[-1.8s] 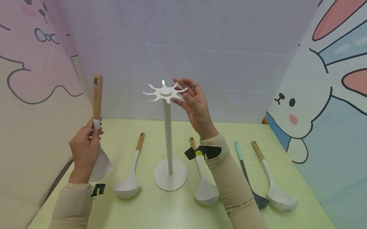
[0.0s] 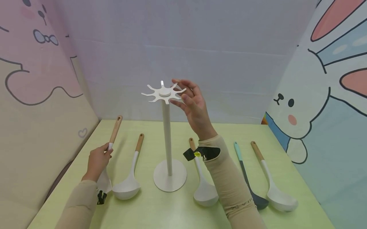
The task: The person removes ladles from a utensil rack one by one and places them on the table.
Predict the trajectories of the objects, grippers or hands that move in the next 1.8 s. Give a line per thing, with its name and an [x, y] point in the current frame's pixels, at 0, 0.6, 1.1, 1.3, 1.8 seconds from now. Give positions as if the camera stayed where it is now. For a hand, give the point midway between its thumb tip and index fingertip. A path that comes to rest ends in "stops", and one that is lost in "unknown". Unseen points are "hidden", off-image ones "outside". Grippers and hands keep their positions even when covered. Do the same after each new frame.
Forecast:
left hand: [109, 147] [110, 149] [115, 151] [116, 152] unknown

